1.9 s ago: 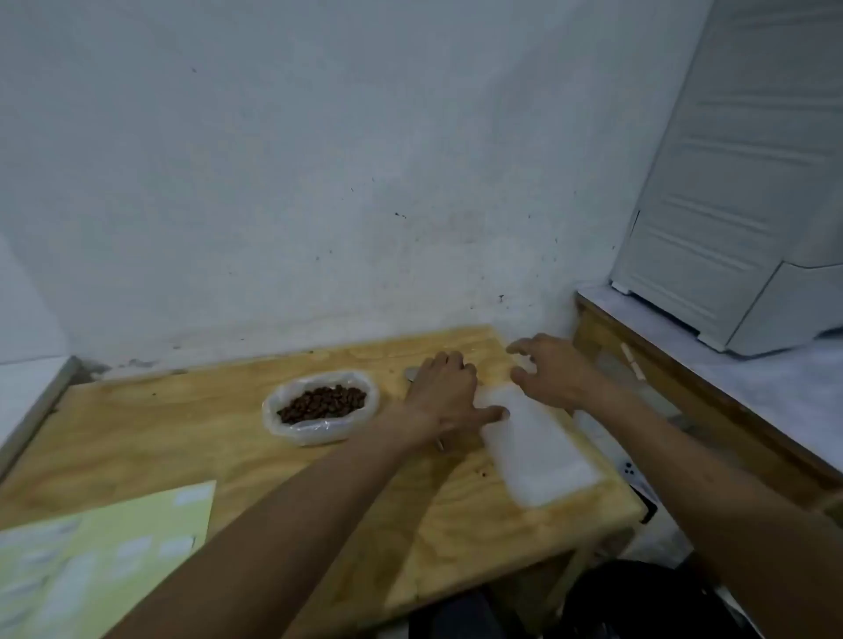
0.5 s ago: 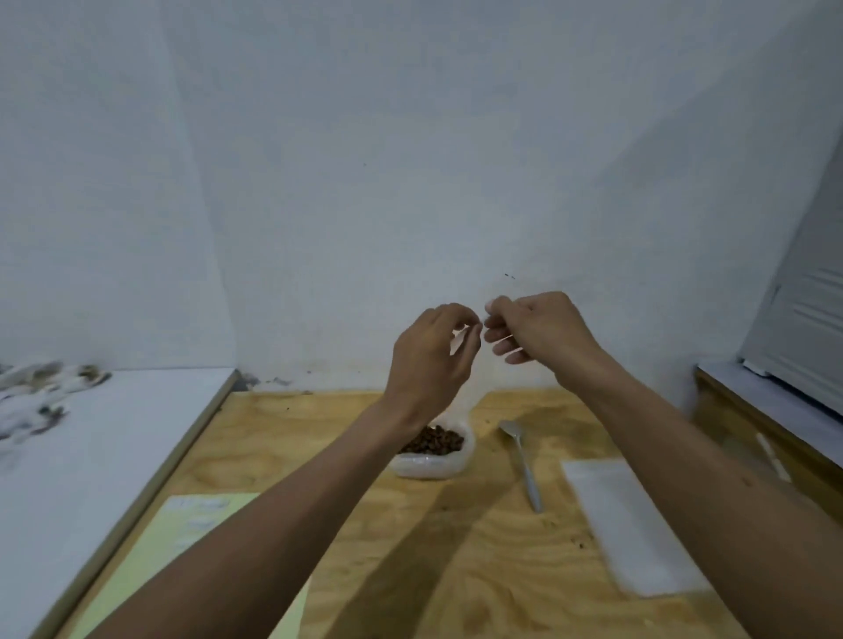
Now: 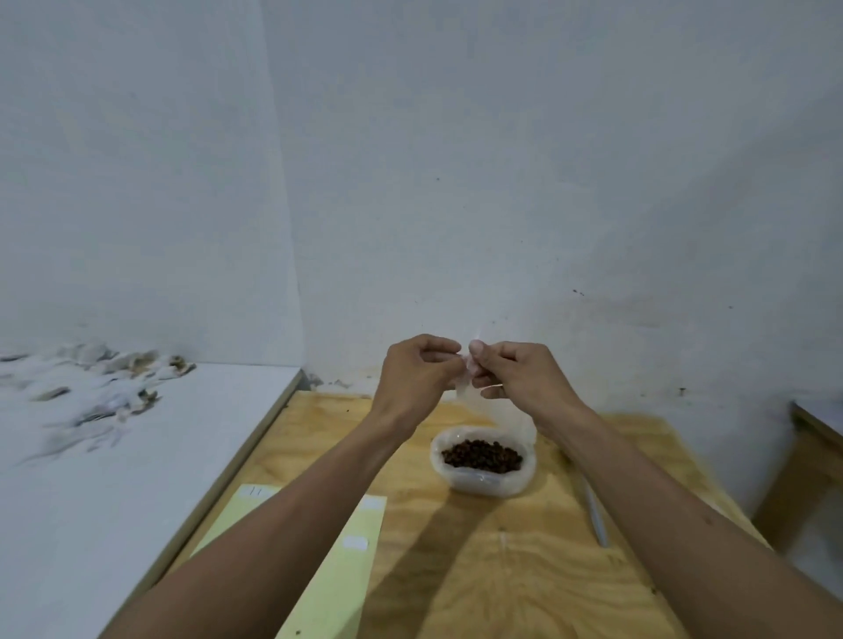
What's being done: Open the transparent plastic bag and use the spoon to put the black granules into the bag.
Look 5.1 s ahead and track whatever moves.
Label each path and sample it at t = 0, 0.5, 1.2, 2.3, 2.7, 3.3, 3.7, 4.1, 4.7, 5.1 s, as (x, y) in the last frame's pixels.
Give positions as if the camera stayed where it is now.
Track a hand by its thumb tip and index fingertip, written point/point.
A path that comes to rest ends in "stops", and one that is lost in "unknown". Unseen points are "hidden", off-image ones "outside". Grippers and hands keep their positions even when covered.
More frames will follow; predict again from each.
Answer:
transparent plastic zip bag: (498, 393) (487, 407) (463, 367) (470, 393) (462, 397) (454, 405) (438, 400) (433, 411) (425, 428) (424, 429)
metal spoon: (589, 501) (589, 501) (589, 501) (589, 501) (589, 501) (587, 461) (544, 383) (533, 407) (524, 439) (532, 431)
left hand: (464, 365)/(458, 353) (452, 379)/(461, 377) (484, 420)/(454, 305) (481, 418)/(466, 362) (477, 418)/(452, 365) (474, 421)/(447, 371) (458, 418)/(430, 367) (458, 427)/(429, 369) (467, 438)/(429, 380) (460, 436)/(428, 383)
right hand: (473, 342)/(471, 370) (474, 368)/(475, 388) (479, 360)/(456, 349) (478, 389)/(472, 390) (514, 387)/(507, 390) (574, 445)/(600, 465) (567, 382)/(561, 393) (545, 379)/(545, 398) (536, 426)/(534, 438) (552, 421)/(551, 427)

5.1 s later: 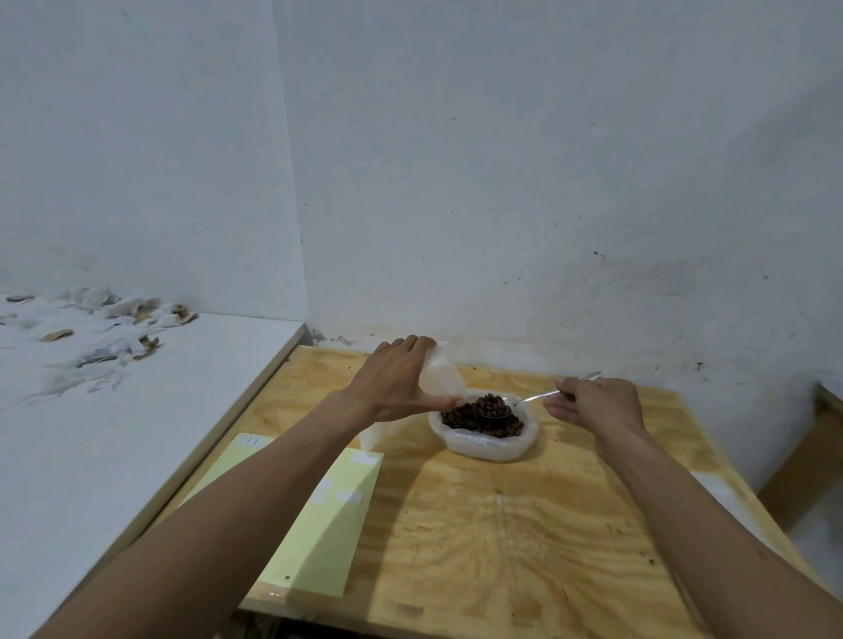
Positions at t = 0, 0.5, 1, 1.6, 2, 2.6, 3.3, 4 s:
transparent plastic zip bag: (424, 387) (411, 391) (399, 399) (397, 402) (397, 399) (396, 403) (386, 404) (371, 400)
metal spoon: (537, 397) (515, 347) (524, 338) (521, 404) (528, 369) (500, 337) (523, 398) (479, 345)
left hand: (462, 397)/(432, 342) (463, 389)/(431, 340) (455, 388)/(419, 347) (449, 395)/(416, 353) (447, 393)/(417, 350) (451, 395)/(417, 352) (437, 401)/(409, 354) (424, 382)/(399, 350)
right hand: (560, 388)/(558, 394) (538, 334)/(539, 345) (550, 308)/(540, 324) (546, 397)/(542, 404) (553, 358)/(552, 367) (522, 306)/(516, 319) (545, 390)/(539, 397) (502, 331)/(498, 340)

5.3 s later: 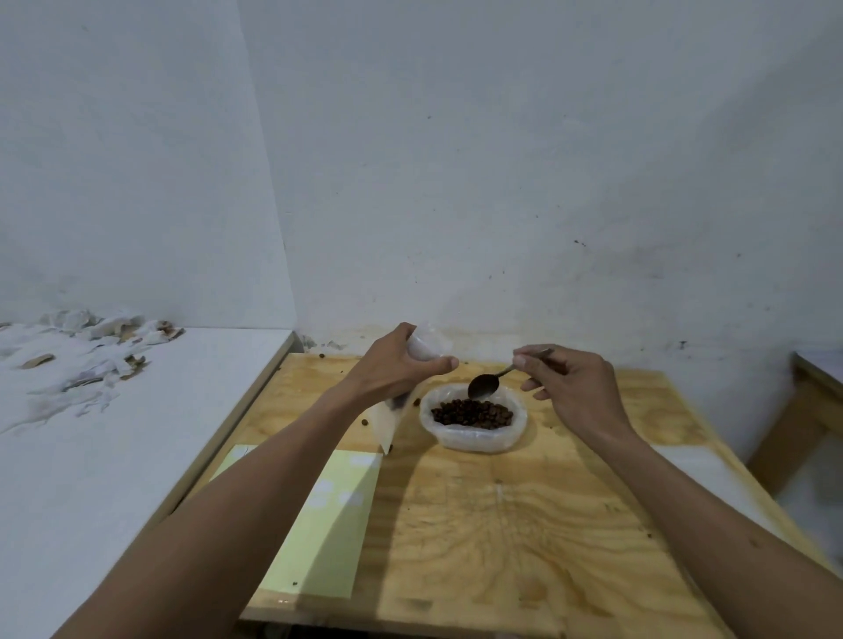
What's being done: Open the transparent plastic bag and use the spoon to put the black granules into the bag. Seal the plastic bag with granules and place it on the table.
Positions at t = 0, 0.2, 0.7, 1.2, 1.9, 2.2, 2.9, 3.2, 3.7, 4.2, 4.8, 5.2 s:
transparent plastic zip bag: (400, 393) (407, 392) (433, 369) (405, 363) (389, 364) (352, 363) (326, 336) (332, 360) (332, 392) (342, 396) stops
transparent plastic zip bag: hidden hidden hidden hidden hidden hidden hidden hidden hidden hidden (720, 521) (735, 529)
metal spoon: (508, 370) (518, 405) (490, 435) stops
left hand: (456, 357)/(426, 345) (464, 353)/(431, 343) (481, 304)/(435, 302) (397, 297)/(402, 305) (386, 304)/(392, 309) (353, 304)/(358, 305) (314, 329)/(313, 323) (304, 374)/(306, 348) (306, 399)/(309, 396) (345, 346)/(338, 338) (653, 427)/(628, 415) (689, 515)/(641, 470)
right hand: (521, 357)/(517, 355) (502, 406)/(498, 391) (460, 362)/(457, 353) (436, 311)/(442, 310) (403, 303)/(417, 322) (379, 307)/(397, 327) (350, 332)/(363, 326) (359, 367)/(367, 365) (357, 390)/(372, 395) (401, 334)/(416, 347) (701, 445)/(753, 463) (723, 490)/(784, 513)

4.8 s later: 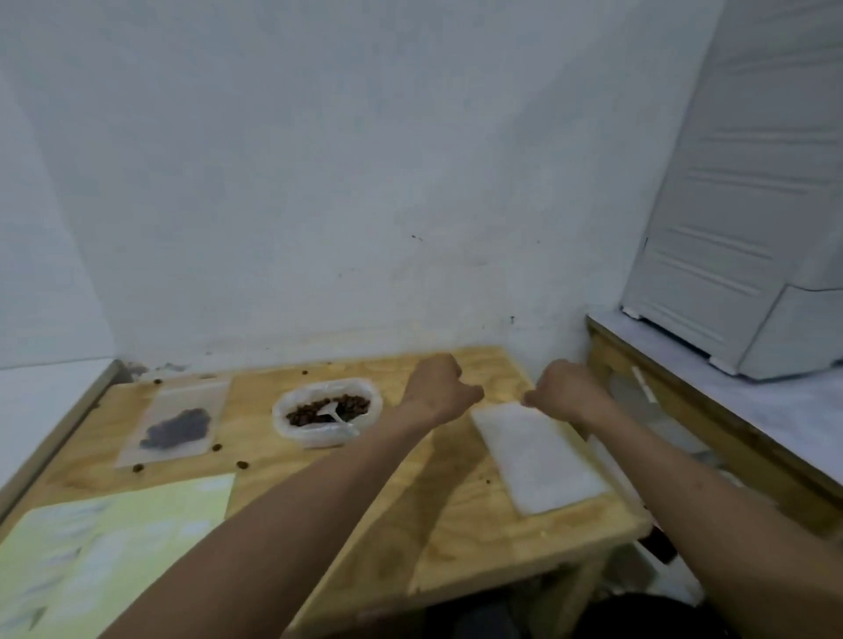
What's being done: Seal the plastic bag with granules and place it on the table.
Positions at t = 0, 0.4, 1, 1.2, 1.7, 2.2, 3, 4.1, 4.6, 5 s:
transparent plastic zip bag: (537, 455) (548, 458) (490, 370) (438, 296) (307, 314) (298, 316) (274, 296) (283, 326) (259, 351) (252, 362)
metal spoon: (342, 423) (342, 423) (342, 423) (342, 423) (342, 423) (342, 423) (342, 423) (342, 423) (356, 411) (360, 377)
left hand: (483, 389)/(464, 383) (518, 456)/(483, 429) (460, 330)/(461, 330) (406, 264)/(409, 267) (318, 267)/(300, 273) (258, 292)/(265, 298) (287, 343)/(253, 245) (301, 347)/(272, 304) (301, 352)/(266, 307) (298, 362)/(264, 313)
right hand: (522, 397)/(553, 403) (540, 430)/(576, 437) (516, 339)/(533, 361) (472, 244)/(464, 292) (305, 246)/(313, 271) (278, 275)/(292, 291) (293, 288)/(261, 283) (317, 316)/(305, 313) (345, 427)/(322, 424) (372, 354)/(387, 380)

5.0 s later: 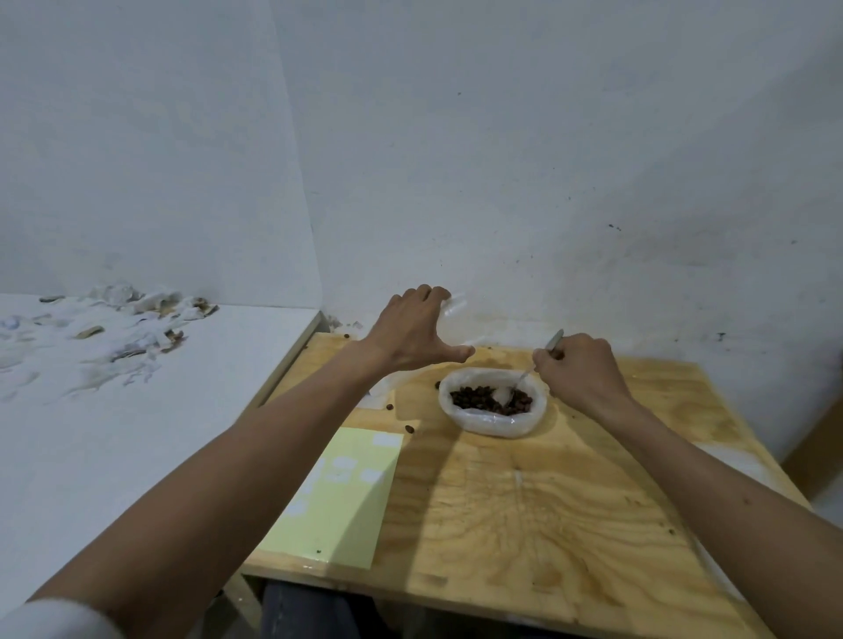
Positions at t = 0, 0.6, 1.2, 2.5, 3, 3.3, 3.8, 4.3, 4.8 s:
transparent plastic zip bag: (432, 340) (429, 332) (420, 341) (411, 334) (409, 335) (409, 336) (388, 339) (368, 367) (353, 390)
metal spoon: (527, 372) (543, 348) (516, 271) (524, 290) (528, 287) (520, 373) (513, 373) (488, 307) (450, 331)
left hand: (473, 347)/(446, 293) (467, 341)/(438, 285) (468, 333)/(438, 295) (457, 330)/(429, 285) (459, 322)/(429, 285) (465, 312)/(430, 276) (439, 313)/(404, 279) (423, 348)/(395, 308) (410, 370)/(379, 347)
right hand: (546, 351)/(558, 382) (568, 340)/(562, 352) (536, 247)/(533, 282) (551, 276)/(544, 291) (551, 260)/(551, 294) (538, 355)/(544, 386) (539, 362)/(530, 375) (515, 293)/(508, 308) (471, 313)/(464, 337)

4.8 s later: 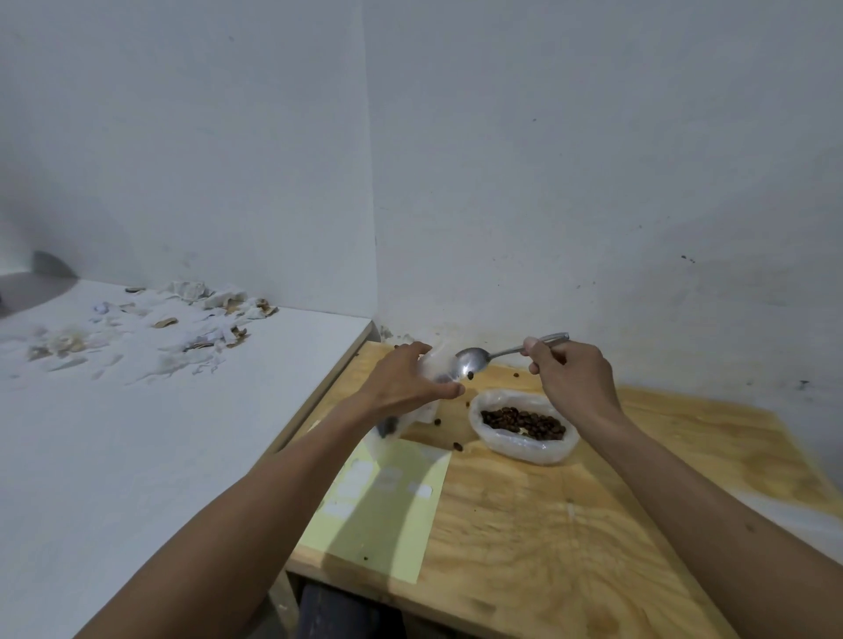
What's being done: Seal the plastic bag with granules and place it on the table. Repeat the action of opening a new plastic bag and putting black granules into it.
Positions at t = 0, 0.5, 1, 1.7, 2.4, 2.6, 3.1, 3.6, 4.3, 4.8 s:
transparent plastic zip bag: (406, 401) (416, 379) (445, 354) (474, 348) (435, 360) (421, 355) (414, 334) (409, 378) stops
metal spoon: (510, 352) (561, 401) (561, 422) stops
left hand: (465, 387)/(433, 361) (460, 338)/(424, 326) (486, 297)/(439, 302) (469, 281)/(470, 292) (443, 296)/(445, 306) (423, 294)/(427, 300) (405, 275)/(402, 282) (391, 365)/(384, 357) (402, 352)/(386, 344) (640, 344)/(640, 348)
right hand: (533, 335)/(523, 358) (584, 380)/(581, 410) (526, 377)/(550, 395) (497, 308)/(507, 297) (460, 306)/(461, 312) (459, 313)/(463, 317) (447, 328)/(447, 330) (438, 367)/(441, 380) (461, 355)/(469, 354) (714, 386)/(721, 395)

